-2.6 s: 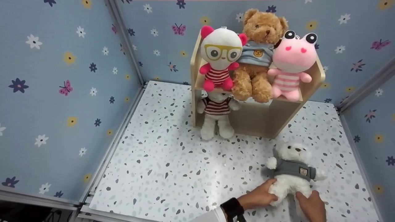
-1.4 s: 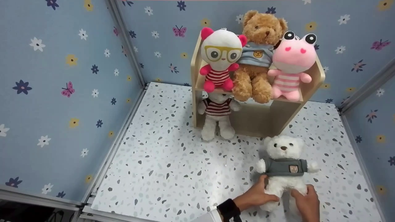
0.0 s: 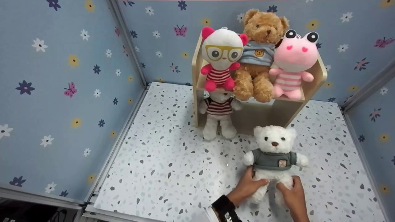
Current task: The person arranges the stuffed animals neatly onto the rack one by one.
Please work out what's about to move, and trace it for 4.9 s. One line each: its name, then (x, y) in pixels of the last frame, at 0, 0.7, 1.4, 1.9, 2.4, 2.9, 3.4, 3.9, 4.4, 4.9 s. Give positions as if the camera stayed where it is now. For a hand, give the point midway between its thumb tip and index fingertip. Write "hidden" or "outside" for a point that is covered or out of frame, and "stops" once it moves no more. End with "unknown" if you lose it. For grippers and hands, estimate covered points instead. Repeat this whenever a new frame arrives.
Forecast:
left hand: (257, 168) (253, 164) (251, 165) (248, 165) (251, 164) (251, 164) (251, 163) (248, 161) (235, 147) (214, 124)
right hand: (277, 178) (272, 171) (270, 166) (264, 162) (261, 161) (264, 159) stops

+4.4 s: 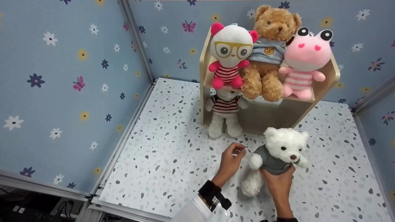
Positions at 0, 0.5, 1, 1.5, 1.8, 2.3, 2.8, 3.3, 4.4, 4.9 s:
white teddy bear in gray sweater: (275, 162) (275, 162) (278, 163) (279, 157) (278, 151) (276, 140) (274, 128) (272, 124) (268, 113) (268, 109)
left hand: (240, 145) (220, 122) (199, 93) (198, 78) stops
right hand: (272, 159) (272, 160) (274, 160) (274, 153) (274, 148) (271, 138) (269, 126) (269, 119) (276, 110) unknown

